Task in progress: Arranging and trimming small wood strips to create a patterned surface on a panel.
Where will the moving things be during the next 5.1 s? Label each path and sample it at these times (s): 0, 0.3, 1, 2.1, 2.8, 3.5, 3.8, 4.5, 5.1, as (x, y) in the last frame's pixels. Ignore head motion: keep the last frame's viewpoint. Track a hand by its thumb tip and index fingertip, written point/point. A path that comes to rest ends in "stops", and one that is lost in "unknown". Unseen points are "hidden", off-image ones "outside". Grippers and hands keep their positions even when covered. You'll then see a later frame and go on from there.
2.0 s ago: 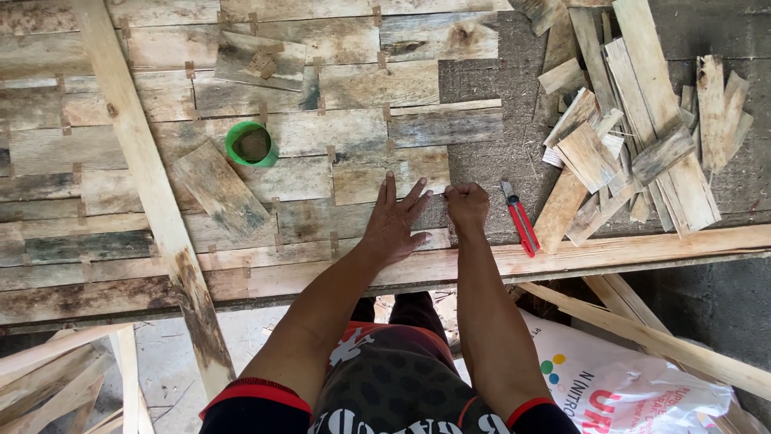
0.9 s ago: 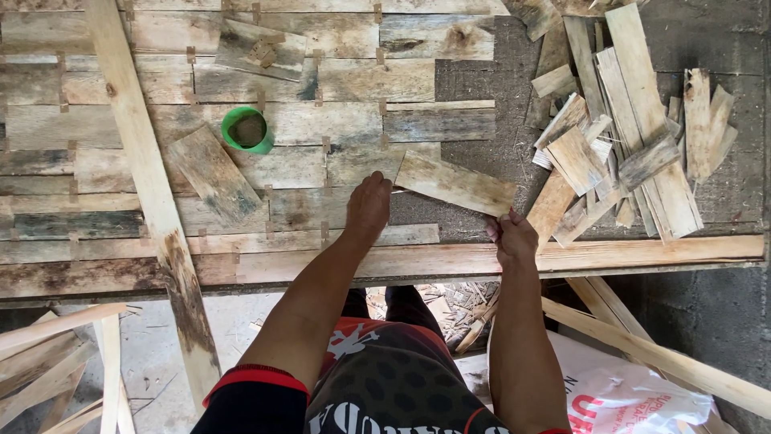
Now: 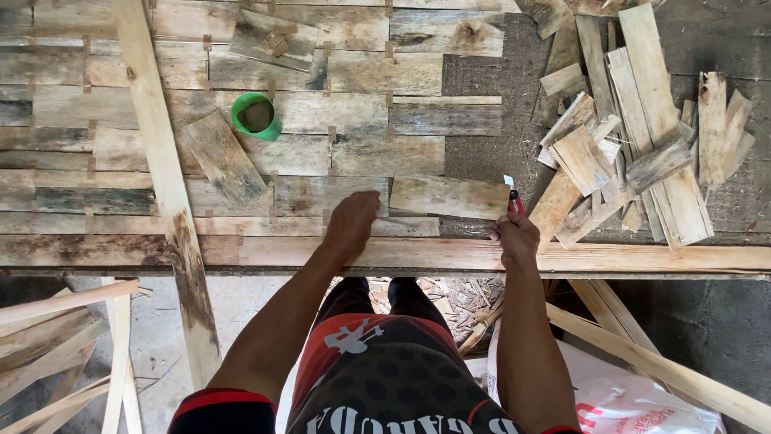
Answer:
red utility knife: (517, 207) (517, 207) (517, 207) (517, 207) (517, 207) (526, 208) (527, 208) (533, 209) (535, 209)
left hand: (367, 212)/(371, 208) (383, 221)/(387, 208) (384, 223)/(391, 206) (385, 222)/(393, 209) (383, 223)/(390, 206) (397, 235)/(409, 206) (410, 235)/(410, 216) (426, 243)/(429, 213) (423, 245)/(427, 215)
right hand: (502, 217)/(502, 214) (495, 215)/(497, 213) (499, 209)/(502, 205) (493, 209)/(498, 207) (427, 215)/(425, 212) (498, 219)/(500, 216) stops

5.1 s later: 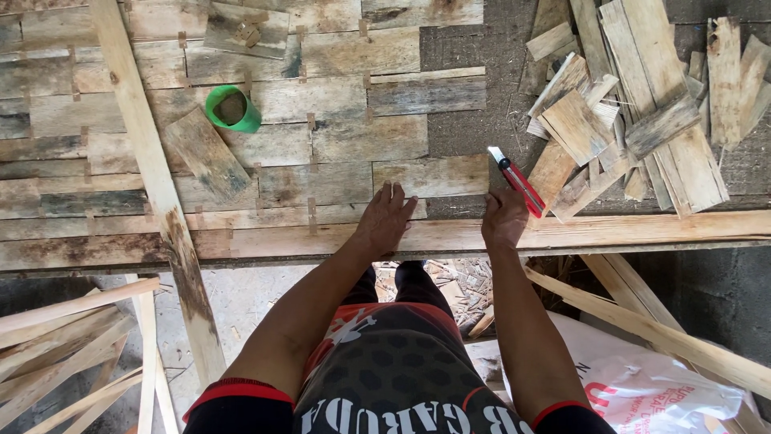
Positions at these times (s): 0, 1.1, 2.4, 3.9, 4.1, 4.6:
right hand: (490, 196)/(491, 191) (486, 194)/(492, 192) (473, 196)/(474, 196) (488, 192)/(491, 189) stops

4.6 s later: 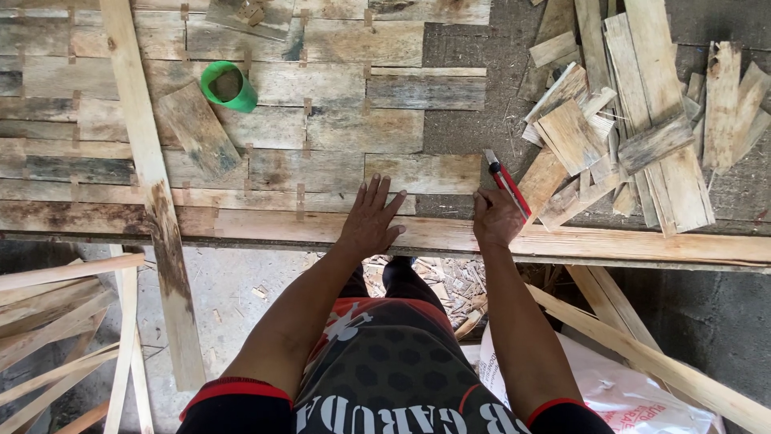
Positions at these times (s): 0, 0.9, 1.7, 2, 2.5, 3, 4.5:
right hand: (476, 195)/(479, 193) (477, 199)/(481, 192) (475, 200)/(478, 192) (476, 200)/(483, 189) (488, 197)/(494, 178) (476, 199)/(479, 192) (509, 187)/(528, 177)

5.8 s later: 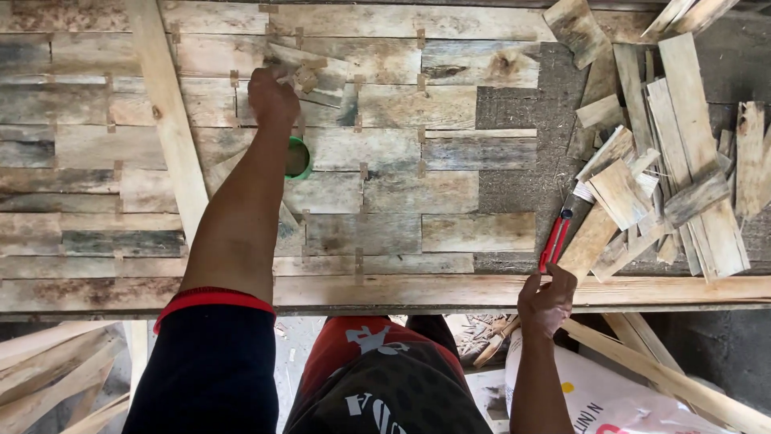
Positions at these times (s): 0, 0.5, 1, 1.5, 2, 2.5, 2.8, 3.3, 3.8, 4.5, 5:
small piece of brown paper tape: hidden hidden (308, 89) (289, 79) (340, 198) (309, 214) (301, 195) (283, 181) (288, 166) (278, 166) (280, 167)
left hand: (287, 85)/(283, 75) (308, 88)/(300, 84) (298, 81)/(300, 82) (293, 76)/(290, 75) (344, 193)/(346, 188) (308, 216)/(308, 209) (304, 196)/(307, 196) (285, 181)/(283, 182) (291, 163)/(261, 175) (276, 168)/(249, 161) (287, 167)/(257, 153)
right hand: (537, 274)/(548, 266) (495, 291)/(499, 284) (468, 265)/(471, 259) (420, 238)/(422, 229) (368, 180)/(349, 184) (329, 209)/(326, 206) (305, 195)/(311, 185) (301, 177)/(299, 173) (297, 163)/(306, 150) (296, 157)/(302, 142) (291, 162)/(309, 142)

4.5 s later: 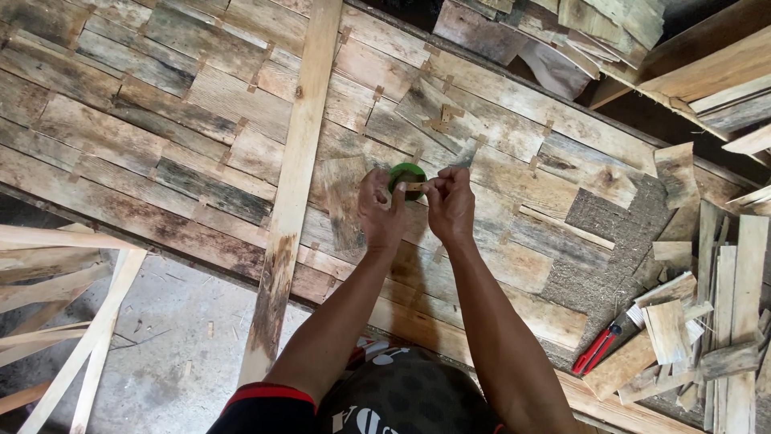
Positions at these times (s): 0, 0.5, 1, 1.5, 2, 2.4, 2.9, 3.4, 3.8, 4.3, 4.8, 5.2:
small piece of brown paper tape: (414, 187) (408, 186) (411, 191) (463, 235) (501, 284) (495, 276) stops
left hand: (400, 185)/(379, 167) (406, 187)/(389, 164) (405, 192)/(384, 173) (423, 228)/(424, 233) (473, 321)/(471, 299) (474, 313)/(477, 293) (488, 315)/(492, 290) (484, 315)/(491, 288) (488, 318)/(491, 288) (474, 306)/(489, 290) (467, 304)/(486, 293) (466, 305)/(484, 295)
right hand: (427, 185)/(441, 176) (414, 185)/(435, 175) (439, 182)/(441, 179) (467, 233)/(466, 234) (501, 280)/(503, 280) (497, 270)/(497, 271) (492, 269)/(494, 270) (492, 269)/(494, 269) (494, 264)/(501, 264) (536, 292)/(535, 287) (531, 335)/(539, 307) (530, 335)/(535, 309)

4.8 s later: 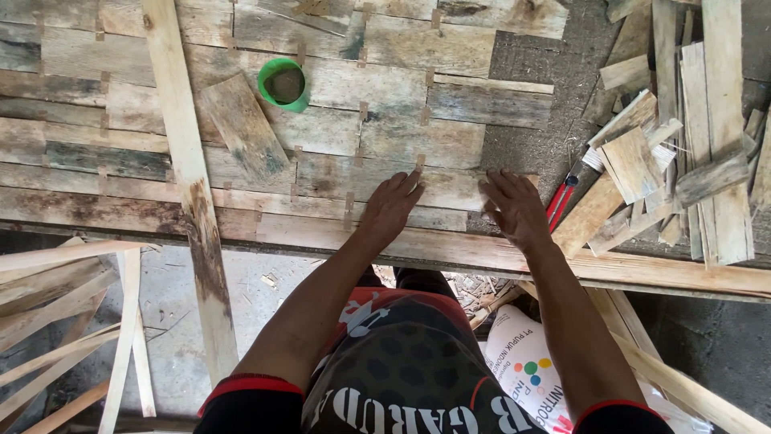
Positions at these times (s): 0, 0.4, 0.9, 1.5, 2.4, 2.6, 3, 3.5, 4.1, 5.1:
left hand: (402, 203)/(419, 185) (400, 204)/(418, 188) (398, 203)/(419, 186) (402, 203)/(419, 186) (402, 204)/(418, 185) (404, 203)/(419, 182) (402, 204)/(419, 183) (405, 205)/(418, 183) (405, 232)/(401, 220) (293, 185)/(298, 179)
right hand: (483, 214)/(482, 182) (481, 214)/(479, 185) (481, 213)/(478, 186) (482, 213)/(479, 187) (421, 158)/(443, 167) (414, 159)/(437, 166) (416, 154)/(438, 165) (417, 166)/(438, 166) (382, 182)/(379, 184) (325, 59)/(329, 60)

